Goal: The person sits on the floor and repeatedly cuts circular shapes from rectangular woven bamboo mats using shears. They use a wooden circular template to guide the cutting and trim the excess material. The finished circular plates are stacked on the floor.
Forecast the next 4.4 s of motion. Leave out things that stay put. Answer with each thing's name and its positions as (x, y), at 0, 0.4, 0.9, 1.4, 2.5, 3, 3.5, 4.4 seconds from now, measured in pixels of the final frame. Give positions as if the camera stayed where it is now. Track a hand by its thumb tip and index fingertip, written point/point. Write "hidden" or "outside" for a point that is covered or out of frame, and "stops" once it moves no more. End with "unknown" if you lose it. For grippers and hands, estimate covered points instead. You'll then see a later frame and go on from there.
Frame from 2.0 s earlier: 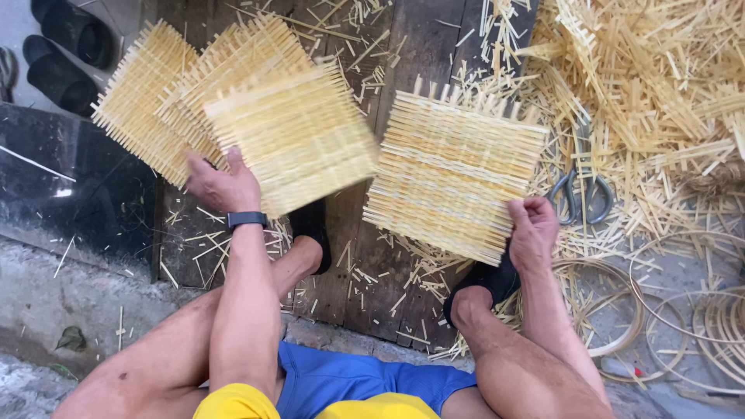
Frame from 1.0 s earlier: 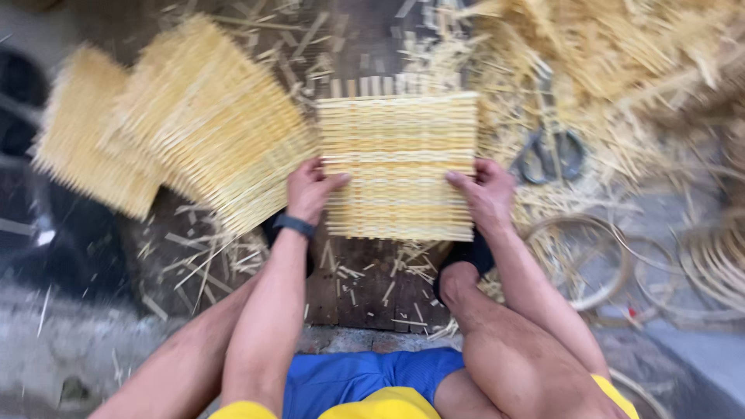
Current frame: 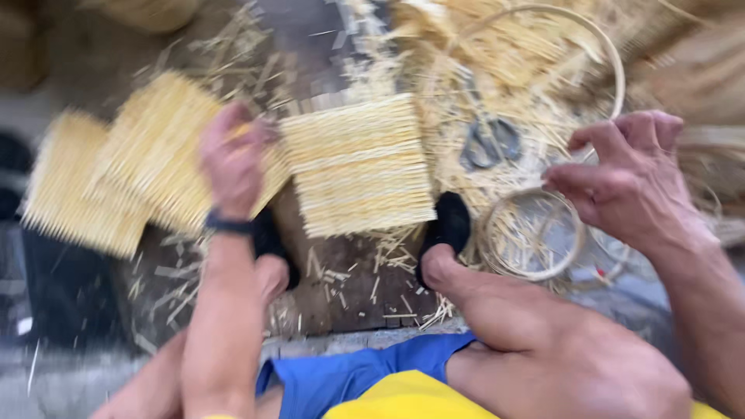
thin bamboo hoop: (530, 95) (284, 226) (315, 206) (316, 179) (353, 181) (345, 183) (334, 174) (339, 152)
left hand: (258, 133)/(241, 115) (281, 133)/(311, 132) (284, 143)/(298, 162) (275, 161)/(296, 166) (323, 182)/(315, 177) (327, 177)/(318, 177) (357, 122)/(351, 110) (355, 121)/(354, 124)
right hand: (562, 194)/(559, 183) (457, 131)/(439, 101) (431, 111)/(412, 139) (417, 127)/(404, 135) (418, 156)/(424, 145) (422, 156)/(423, 149) (355, 223)/(349, 168) (369, 126)/(367, 116)

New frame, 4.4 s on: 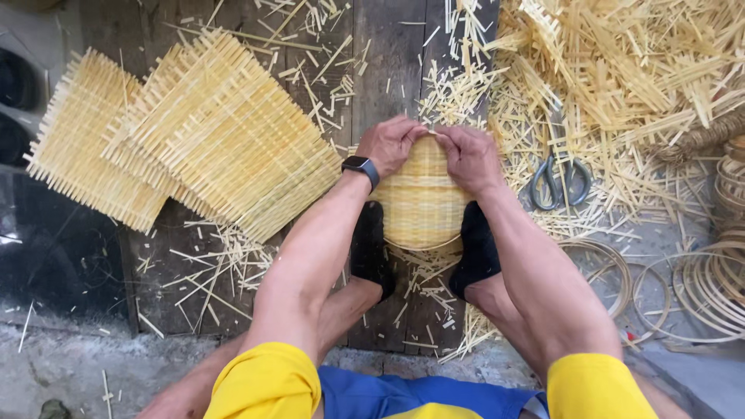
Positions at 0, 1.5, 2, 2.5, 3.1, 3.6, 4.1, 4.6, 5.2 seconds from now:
woven bamboo mat: (421, 192) (448, 190) (473, 169) (461, 177) (473, 190) (481, 190) (478, 194) (470, 199) (468, 198)
round wooden template with handle: hidden (423, 182) (448, 165) (438, 175) (452, 186) (457, 189) (456, 195) (450, 200) (449, 199)
large metal shears: (558, 157) (546, 184) (540, 221) (515, 189) (514, 175) (518, 176) (517, 169) (508, 174) (516, 174)
left hand: (425, 129)/(421, 130) (451, 192)/(412, 159) (458, 190)/(426, 136) (456, 192)/(420, 144) (453, 219)/(454, 152) (466, 222)/(460, 153) (454, 227)/(476, 168) (436, 232)/(481, 181) (465, 229)/(467, 191)
right hand: (440, 140)/(440, 127) (525, 219)/(529, 210) (515, 243)/(533, 227) (514, 210)/(531, 206) (521, 184)/(540, 185) (526, 188)/(541, 187) (528, 185)/(546, 179) (525, 184)/(535, 183) (524, 181)/(537, 180)

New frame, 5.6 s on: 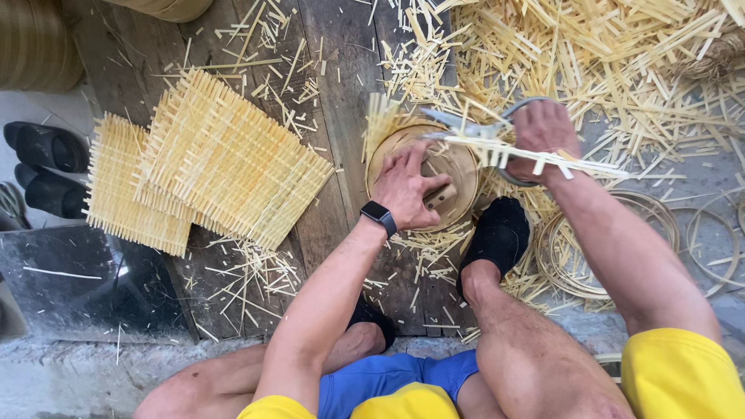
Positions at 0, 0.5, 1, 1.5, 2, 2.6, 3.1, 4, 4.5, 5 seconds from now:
woven bamboo mat: (421, 175) (418, 175) (416, 179) (415, 185) (415, 189) (422, 194) (426, 192) (421, 167) (430, 156) (403, 162)
thin bamboo hoop: hidden hidden hidden hidden hidden (422, 194) (426, 192) (421, 167) (430, 156) (406, 165)
round wooden template with handle: (423, 176) (419, 174) (416, 179) (415, 185) (415, 189) (422, 196) (425, 194) (420, 168) (440, 167) (447, 178)
large metal shears: (483, 130) (472, 130) (484, 135) (487, 142) (473, 143) (565, 90) stops
left hand: (433, 218)/(446, 179) (441, 196)/(420, 140) (422, 215)/(442, 161) (415, 219)/(448, 173) (425, 233)/(449, 183) (411, 150)/(403, 138) (403, 139)/(396, 129) (392, 202)/(397, 200) (397, 197)/(394, 178) (357, 160)/(373, 156)
right hand: (515, 144)/(535, 126) (510, 139)/(526, 126) (513, 133)/(526, 127) (514, 145)/(529, 141) (504, 144)/(522, 136) (496, 163)/(512, 152) (468, 176)/(477, 171) (458, 193)/(456, 195) (453, 180)/(458, 162) (475, 177)/(457, 162)

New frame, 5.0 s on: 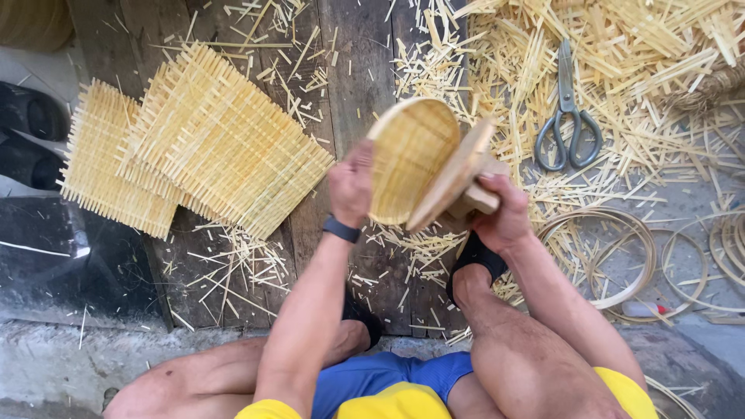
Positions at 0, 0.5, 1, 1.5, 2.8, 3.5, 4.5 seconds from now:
woven bamboo mat: (410, 157) (384, 143) hidden hidden hidden hidden hidden
woven bamboo mat: (244, 148) (244, 148) (244, 148) (219, 142) (400, 157) (409, 153) (413, 159)
thin bamboo hoop: (412, 161) (384, 143) hidden hidden hidden hidden hidden
round wooden template with handle: (454, 177) (538, 163) (492, 186) (405, 170) hidden hidden hidden
bunch of bamboo hoops: (589, 261) (589, 261) (589, 261) (589, 261) (589, 261) (589, 261) (696, 204)
left hand: (364, 150)/(378, 148) (345, 166)/(352, 170) (427, 134)/(427, 148) (299, 182)/(280, 143) (365, 185)/(346, 159) (353, 171)/(343, 154) (286, 146)/(262, 136)
right hand: (485, 178)/(464, 162) (584, 177)/(552, 150) (530, 193)/(502, 175) (443, 182)/(437, 180) (469, 171)/(477, 166) (479, 177)/(495, 168) (636, 201)/(642, 200)

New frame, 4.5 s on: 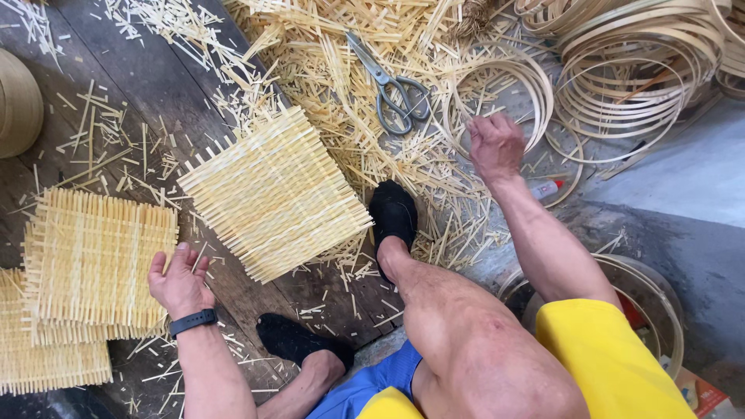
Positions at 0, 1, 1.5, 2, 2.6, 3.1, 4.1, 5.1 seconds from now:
thin bamboo hoop: (495, 111) (257, 187) (248, 187) (240, 178) (224, 175) (282, 188) (212, 167) (263, 189)
small glue bottle with red cap: (545, 189) (532, 198) (553, 199) (638, 261) (678, 324) hidden hidden hidden
left hand: (183, 250)/(161, 255) (180, 231)/(199, 219) (173, 230)/(192, 231) (164, 228)/(182, 228) (141, 227)/(159, 222) (200, 204)/(211, 186) (222, 215)/(233, 206) (207, 218)/(215, 214)
right hand: (468, 127)/(472, 124) (545, 202)/(549, 184) (563, 212)/(571, 198) (639, 272)/(656, 266) (673, 335)/(692, 322) (603, 210)/(615, 191) (287, 127)/(276, 137) (316, 148)/(314, 135)

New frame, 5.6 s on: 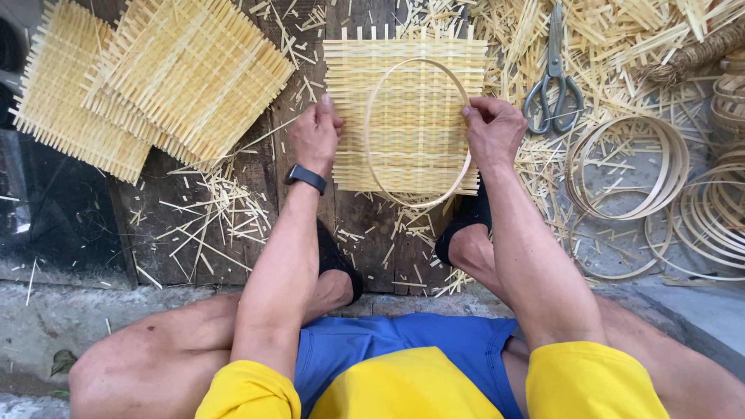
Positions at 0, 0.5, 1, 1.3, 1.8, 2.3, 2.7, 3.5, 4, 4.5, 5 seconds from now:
woven bamboo mat: (405, 114) (405, 114) (405, 114) (405, 114) (405, 114) (405, 114) (413, 107) (405, 112) (405, 125) (419, 91) (390, 133)
thin bamboo hoop: (417, 133) (409, 121) (407, 120) (407, 125) (405, 125) (407, 119) (412, 122) (406, 119) (405, 130) hidden hidden
round wooden template with handle: hidden hidden hidden hidden hidden hidden hidden hidden hidden (416, 79) (388, 133)
large metal shears: (554, 76) (554, 76) (554, 76) (554, 76) (554, 76) (554, 76) (554, 76) (554, 76) (554, 76) (554, 76) (531, 97)
left hand: (333, 101)/(339, 111) (349, 120)/(344, 107) (347, 120)/(341, 112) (348, 125)/(340, 120) (345, 124)/(340, 120) (367, 87)/(355, 71) (401, 64)/(405, 60) (405, 59)/(405, 61) (406, 62)/(396, 74) (395, 129)/(407, 117) (422, 153)/(362, 98)
right hand: (470, 109)/(474, 99) (466, 107)/(472, 103) (463, 104)/(472, 101) (462, 109)/(471, 104) (461, 112)/(468, 108) (402, 168)/(415, 96) (384, 187)/(377, 131) (395, 117)/(404, 84) (443, 49)/(437, 77) (598, 148)/(606, 156) (513, 145)/(541, 127)

